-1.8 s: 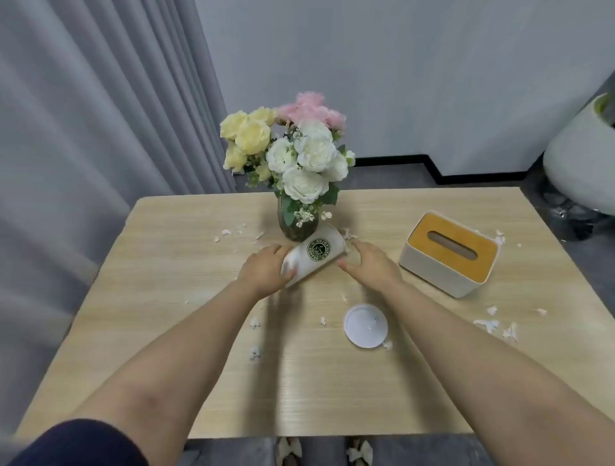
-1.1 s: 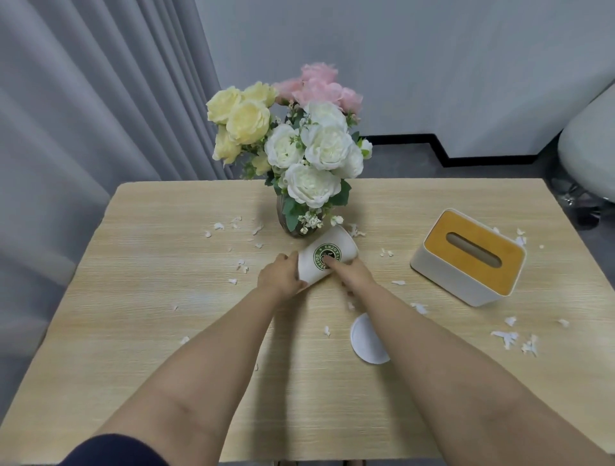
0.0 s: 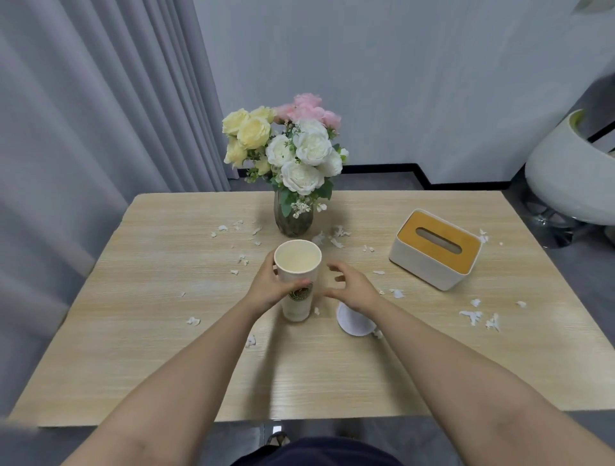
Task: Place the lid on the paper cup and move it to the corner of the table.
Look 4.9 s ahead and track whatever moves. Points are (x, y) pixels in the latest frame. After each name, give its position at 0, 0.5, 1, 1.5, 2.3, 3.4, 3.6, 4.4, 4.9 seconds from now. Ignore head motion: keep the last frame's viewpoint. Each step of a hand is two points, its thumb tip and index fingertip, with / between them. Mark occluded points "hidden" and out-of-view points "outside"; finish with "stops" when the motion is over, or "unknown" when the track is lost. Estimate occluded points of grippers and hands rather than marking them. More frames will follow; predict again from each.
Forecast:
white paper cup with green logo: (298, 282) (297, 287) (294, 288) (298, 285) (286, 285) (276, 296) stops
white plastic cup lid: (355, 320) (355, 316) (353, 319) (333, 253) (294, 244) (274, 269) stops
left hand: (309, 282)/(290, 247) (309, 289)/(291, 253) (306, 289)/(288, 254) (310, 280)/(294, 246) (309, 281)/(287, 245) (265, 263)/(266, 263) (265, 261)/(258, 271) (265, 269)/(261, 269) (268, 270)/(260, 268)
right hand: (320, 292)/(327, 263) (374, 308)/(374, 299) (378, 302)/(372, 299) (352, 242)/(346, 239) (296, 260)/(287, 259) (268, 299)/(273, 251) (270, 295)/(274, 250) (271, 296)/(269, 259) (268, 282)/(277, 244)

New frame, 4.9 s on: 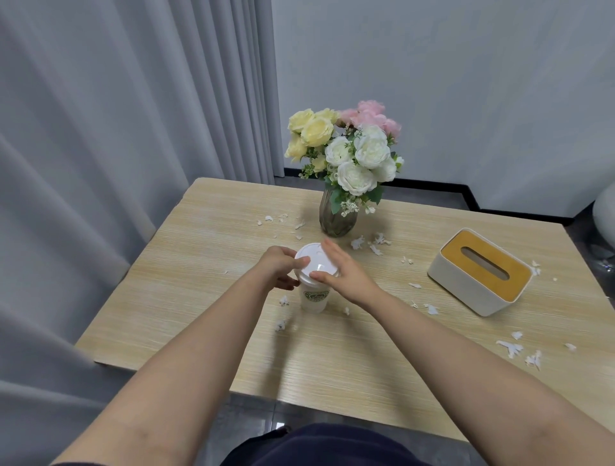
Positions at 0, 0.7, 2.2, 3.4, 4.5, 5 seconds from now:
white paper cup with green logo: (315, 286) (317, 288) (317, 286) (301, 257) (200, 170) (196, 171)
white plastic cup lid: (315, 262) (318, 264) (318, 261) (299, 228) (193, 143) (189, 146)
left hand: (311, 260)/(302, 258) (306, 254)/(304, 252) (310, 261)/(302, 248) (291, 231)/(284, 234) (181, 143)/(184, 151) (178, 145)/(182, 152)
right hand: (309, 272)/(322, 239) (333, 248)/(330, 244) (334, 258)/(333, 260) (329, 226)/(320, 228) (200, 159)/(209, 148) (195, 159)/(205, 150)

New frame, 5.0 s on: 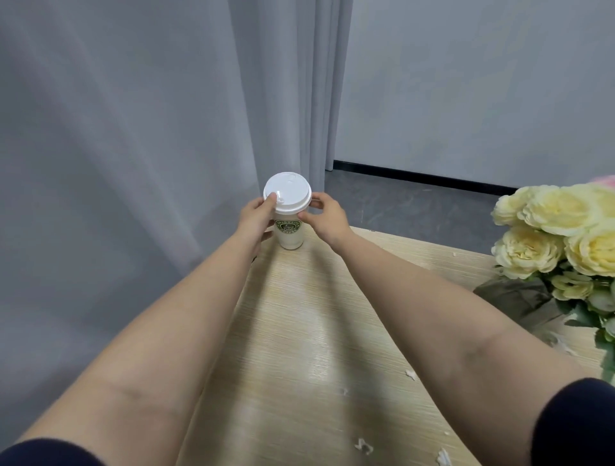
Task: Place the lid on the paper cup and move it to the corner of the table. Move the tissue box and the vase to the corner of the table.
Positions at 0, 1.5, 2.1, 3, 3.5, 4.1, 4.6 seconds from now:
white tissue box with orange top: outside outside outside outside outside (448, 399) (316, 323)
left hand: (275, 193)/(275, 198) (421, 319)/(393, 293) outside outside outside (425, 434)/(398, 403) (291, 360)/(273, 341)
right hand: (299, 215)/(308, 196) (448, 337)/(458, 309) outside outside outside (514, 455)/(518, 417) (362, 350)/(366, 320)

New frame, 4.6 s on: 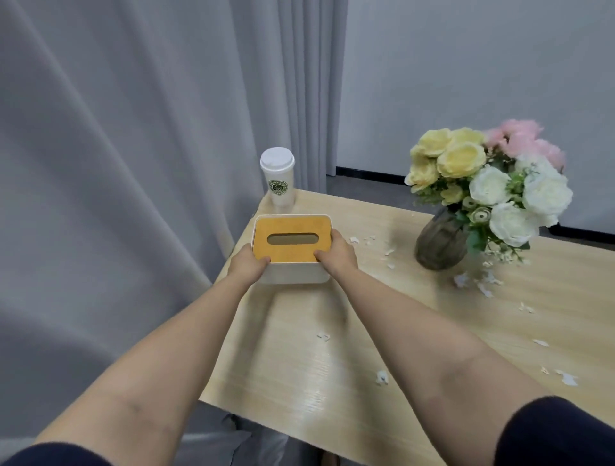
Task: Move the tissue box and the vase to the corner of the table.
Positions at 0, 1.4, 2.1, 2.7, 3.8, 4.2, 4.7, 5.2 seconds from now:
white tissue box with orange top: (292, 247) (264, 236) (258, 236) stops
glass vase of flowers: (443, 239) (443, 239) (446, 237) (439, 223) (332, 193) (331, 195) (336, 200) (336, 200)
left hand: (269, 255)/(259, 249) (291, 229)/(286, 205) (435, 263)/(413, 223) (444, 246)/(426, 218) (339, 213)/(316, 192) (336, 214)/(316, 194) (354, 233)/(335, 216) (420, 236)/(400, 219)
right hand: (318, 251)/(325, 236) (334, 249)/(353, 236) (433, 251)/(472, 241) (430, 234)/(442, 233) (330, 207)/(338, 192) (328, 208)/(339, 192) (382, 237)/(401, 218) (462, 251)/(477, 233)

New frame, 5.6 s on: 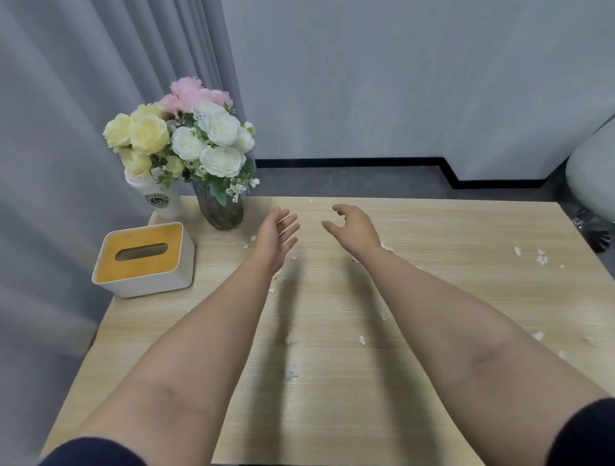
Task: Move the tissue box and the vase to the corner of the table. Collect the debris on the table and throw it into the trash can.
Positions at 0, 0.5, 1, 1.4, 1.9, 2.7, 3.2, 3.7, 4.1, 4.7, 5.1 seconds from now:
tiny white paper scrap: (312, 203) (312, 203) (313, 202) (308, 204) (300, 208) (250, 262) (251, 259) (246, 265) (246, 269) stops
thin white paper scrap: hidden (291, 244) (291, 244) (291, 244) (291, 244) (291, 244) (291, 244) (291, 244) (290, 244) (276, 251) (266, 257)
left hand: (279, 209)/(292, 212) (263, 209)/(280, 213) (260, 215)/(277, 217) (258, 216)/(275, 218) (255, 222)/(274, 219) (241, 245)/(261, 234) (244, 238)/(263, 227) (239, 243)/(255, 233) (239, 247)/(257, 238) (232, 251)/(250, 243) (236, 251)/(253, 243)
right hand: (324, 220)/(335, 205) (319, 211)/(322, 206) (314, 201)/(316, 198) (315, 200)/(317, 199) (293, 208)/(290, 209) (253, 258)/(249, 256) (255, 256)/(253, 254) (296, 236)/(293, 235) (292, 233)/(293, 230) (268, 237)/(267, 238) (273, 234)/(269, 233)

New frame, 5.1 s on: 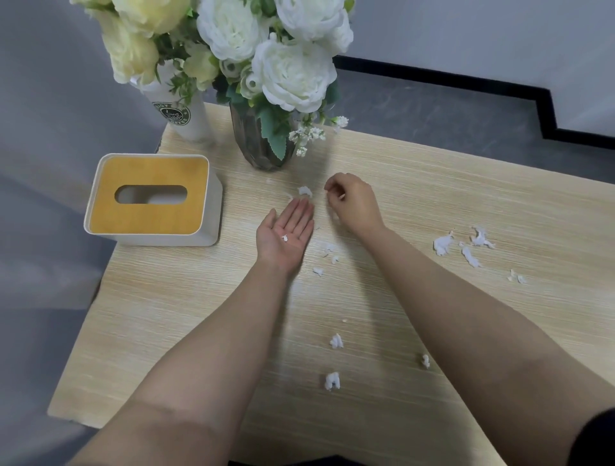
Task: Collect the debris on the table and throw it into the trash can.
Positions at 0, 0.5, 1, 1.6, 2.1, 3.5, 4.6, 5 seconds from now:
thin white paper scrap: (319, 226) (299, 239) (305, 240) (285, 241) (273, 245) (249, 257) (264, 255) (257, 257)
small white paper scrap: (345, 206) (345, 206) (345, 206) (345, 206) (339, 224) hidden hidden hidden
white paper scrap: (305, 191) (305, 191) (305, 191) (305, 191) (305, 191) (293, 199) (267, 251) (262, 253)
small white paper scrap: (288, 198) (288, 198) (288, 198) (288, 198) (288, 198) (288, 198) (288, 198) (300, 207)
left hand: (280, 210)/(305, 202) (295, 211)/(323, 201) (299, 211)/(323, 203) (280, 218)/(299, 208) (267, 223)/(287, 213) (243, 238)/(263, 226) (258, 236)/(274, 225) (252, 237)/(269, 227)
right hand: (333, 192)/(327, 189) (305, 231)/(291, 224) (321, 239)/(304, 220) (366, 213)/(362, 202) (353, 204)/(352, 207) (300, 199)/(294, 196) (308, 215)/(304, 211) (301, 210)/(299, 209)

